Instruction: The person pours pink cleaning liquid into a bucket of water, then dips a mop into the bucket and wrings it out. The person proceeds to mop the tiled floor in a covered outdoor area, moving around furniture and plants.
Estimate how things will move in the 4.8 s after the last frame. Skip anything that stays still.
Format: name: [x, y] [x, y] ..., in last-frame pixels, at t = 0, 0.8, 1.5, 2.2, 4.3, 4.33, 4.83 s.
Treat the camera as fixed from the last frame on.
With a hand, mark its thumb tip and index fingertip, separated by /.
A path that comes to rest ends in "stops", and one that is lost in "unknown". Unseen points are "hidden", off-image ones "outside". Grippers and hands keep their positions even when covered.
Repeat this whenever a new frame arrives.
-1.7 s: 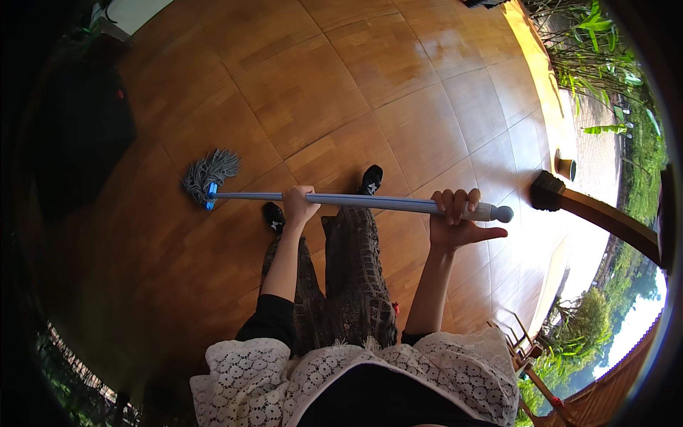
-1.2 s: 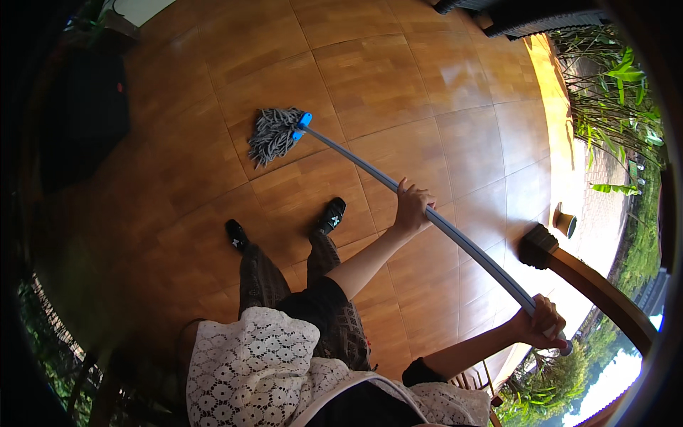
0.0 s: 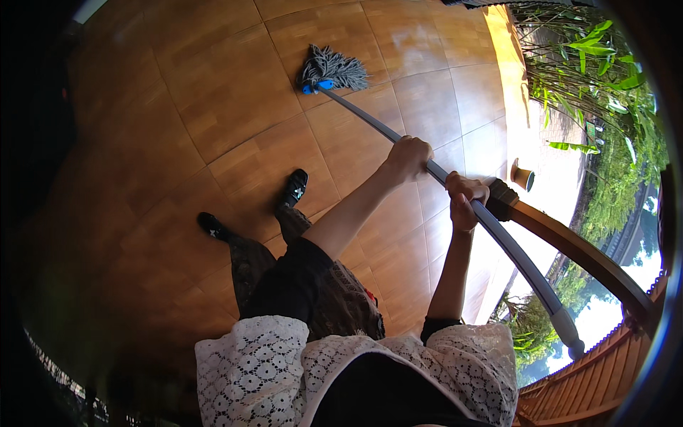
string mop with gray handle and blue clamp: [395, 138] [202, 209] [189, 218] [171, 201] [112, 247] [112, 248] [85, 288]
left hand: [424, 169]/[422, 165] [208, 202]/[203, 201] [205, 212]/[197, 205] [205, 197]/[198, 191] [138, 262]/[136, 255] [139, 265]/[138, 257] [89, 286]/[86, 284]
right hand: [461, 195]/[465, 203] [214, 215]/[213, 213] [208, 237]/[218, 225] [205, 223]/[189, 207] [113, 286]/[130, 295] [114, 289]/[130, 298] [88, 295]/[97, 293]

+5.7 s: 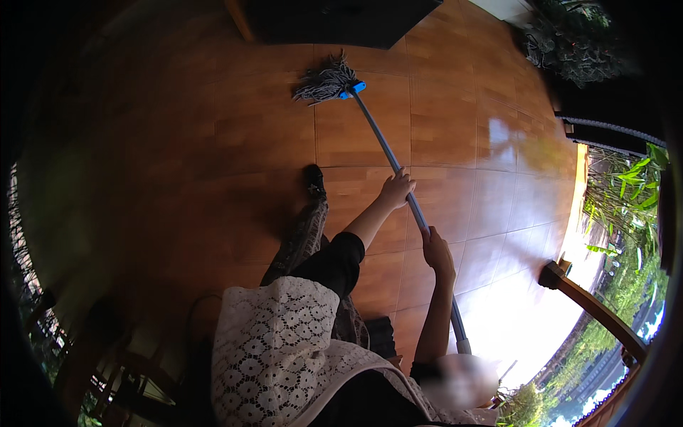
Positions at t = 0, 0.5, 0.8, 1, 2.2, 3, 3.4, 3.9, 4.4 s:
string mop with gray handle and blue clamp: [397, 171] [329, 206] [238, 221] [185, 224] [185, 88] [222, 165] [198, 86] [228, 236] [159, 153]
left hand: [404, 199]/[410, 189] [357, 228]/[353, 221] [255, 223]/[248, 220] [188, 216]/[183, 216] [193, 92]/[195, 83] [231, 201]/[231, 196] [200, 84]/[203, 80] [240, 281]/[242, 275] [166, 180]/[166, 173]
right hand: [423, 227]/[426, 233] [377, 264]/[383, 258] [272, 249]/[280, 243] [206, 237]/[212, 231] [182, 97]/[186, 97] [230, 224]/[234, 237] [192, 101]/[187, 109] [233, 314]/[243, 299] [159, 201]/[165, 206]

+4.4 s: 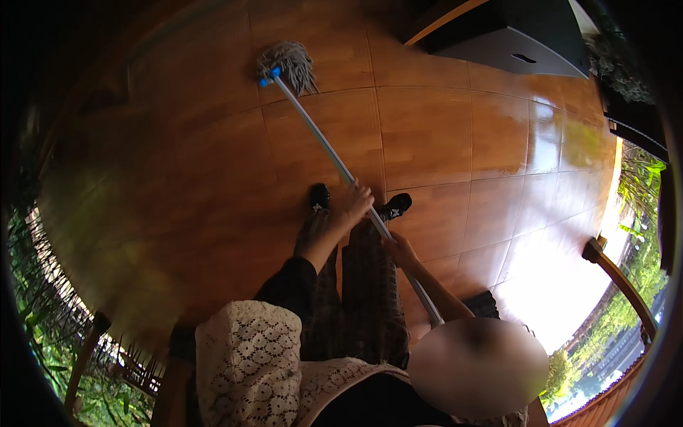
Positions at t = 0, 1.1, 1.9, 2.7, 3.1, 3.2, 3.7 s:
string mop with gray handle and blue clamp: [347, 176] [360, 299] [220, 205] [230, 224] [187, 123] [200, 131] [269, 279]
left hand: [362, 207]/[363, 200] [377, 333]/[380, 323] [225, 215]/[225, 201] [248, 252]/[248, 242] [192, 136]/[196, 118] [210, 154]/[214, 135] [275, 332]/[280, 328]
right hand: [382, 237]/[382, 240] [394, 361]/[397, 356] [228, 251]/[237, 251] [250, 282]/[249, 289] [189, 136]/[186, 133] [207, 159]/[208, 149] [280, 343]/[275, 346]

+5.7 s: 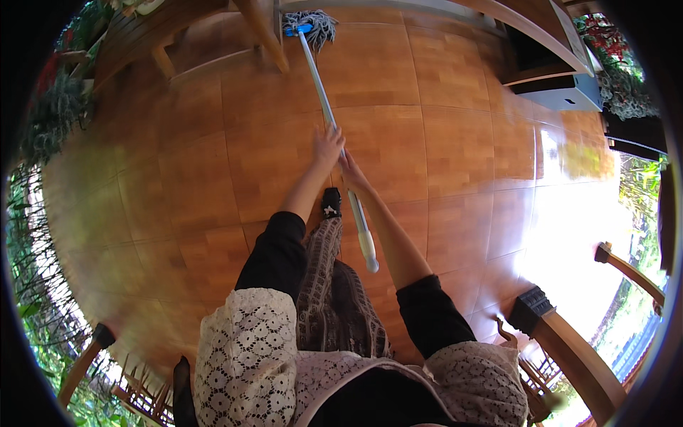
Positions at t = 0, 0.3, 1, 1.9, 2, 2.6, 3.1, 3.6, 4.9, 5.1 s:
string mop with gray handle and blue clamp: [333, 128] [362, 240] [306, 261] [387, 269] [376, 274] [174, 259] [204, 266] [174, 237] [122, 202] [110, 158]
left hand: [334, 155]/[341, 142] [375, 273]/[381, 270] [322, 268]/[317, 262] [417, 291]/[417, 287] [411, 292]/[409, 289] [196, 256]/[187, 247] [230, 274]/[226, 265] [197, 260]/[194, 256] [139, 218]/[139, 216] [116, 178]/[118, 164]
right hand: [339, 158]/[339, 151] [378, 292]/[378, 281] [364, 296]/[355, 275] [444, 365]/[450, 356] [434, 375]/[439, 364] [199, 276]/[206, 270] [230, 305]/[240, 300] [189, 292]/[197, 282] [125, 256]/[125, 263] [111, 182]/[111, 191]

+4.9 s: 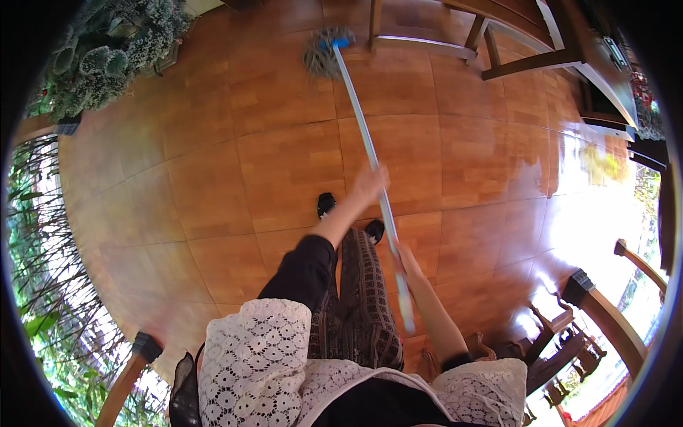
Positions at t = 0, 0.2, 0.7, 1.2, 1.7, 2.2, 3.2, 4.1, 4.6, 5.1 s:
string mop with gray handle and blue clamp: [375, 167] [366, 101] [382, 243] [381, 284] [353, 172] [337, 271] [315, 238] [226, 167] [214, 172] [267, 324]
left hand: [390, 191]/[393, 189] [358, 131]/[372, 114] [373, 294]/[390, 291] [369, 329]/[378, 324] [357, 207]/[368, 199] [343, 355]/[347, 354] [331, 285]/[329, 284] [227, 194]/[234, 180] [223, 199]/[229, 185] [275, 373]/[281, 367]
right hand: [400, 239]/[392, 250] [365, 135]/[360, 146] [391, 304]/[386, 311] [380, 374]/[377, 378] [355, 228]/[353, 236] [349, 365]/[345, 369] [330, 328]/[328, 331] [237, 214]/[237, 226] [229, 228]/[238, 230] [292, 420]/[299, 421]

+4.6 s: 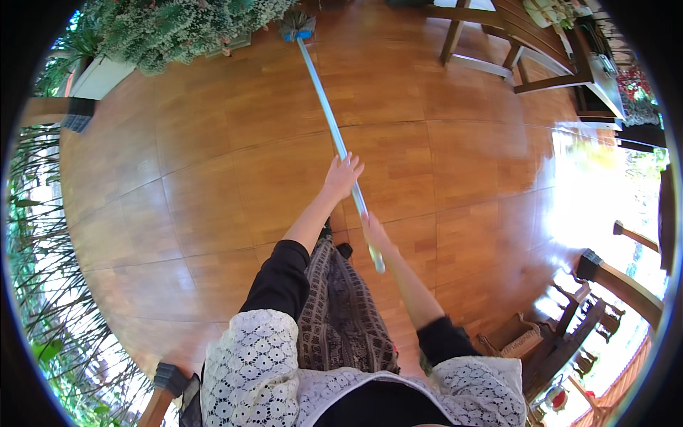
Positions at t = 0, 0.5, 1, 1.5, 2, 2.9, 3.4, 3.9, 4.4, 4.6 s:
string mop with gray handle and blue clamp: [343, 154] [386, 321] [333, 243] [308, 239] [329, 334] [247, 236] [322, 344] [233, 257] [261, 306] [280, 326]
left hand: [352, 184]/[363, 167] [404, 370]/[408, 362] [347, 266]/[348, 265] [329, 267]/[328, 264] [343, 375]/[343, 370] [253, 231]/[257, 225] [338, 373]/[337, 371] [245, 270]/[247, 260] [280, 340]/[280, 339] [304, 361]/[304, 357]
right hand: [368, 213]/[368, 217] [435, 410]/[438, 410] [377, 324]/[376, 328] [334, 307]/[334, 306] outside [260, 282]/[256, 295] [352, 406]/[354, 413] [252, 292]/[254, 304] [292, 368]/[295, 367] [316, 390]/[325, 389]

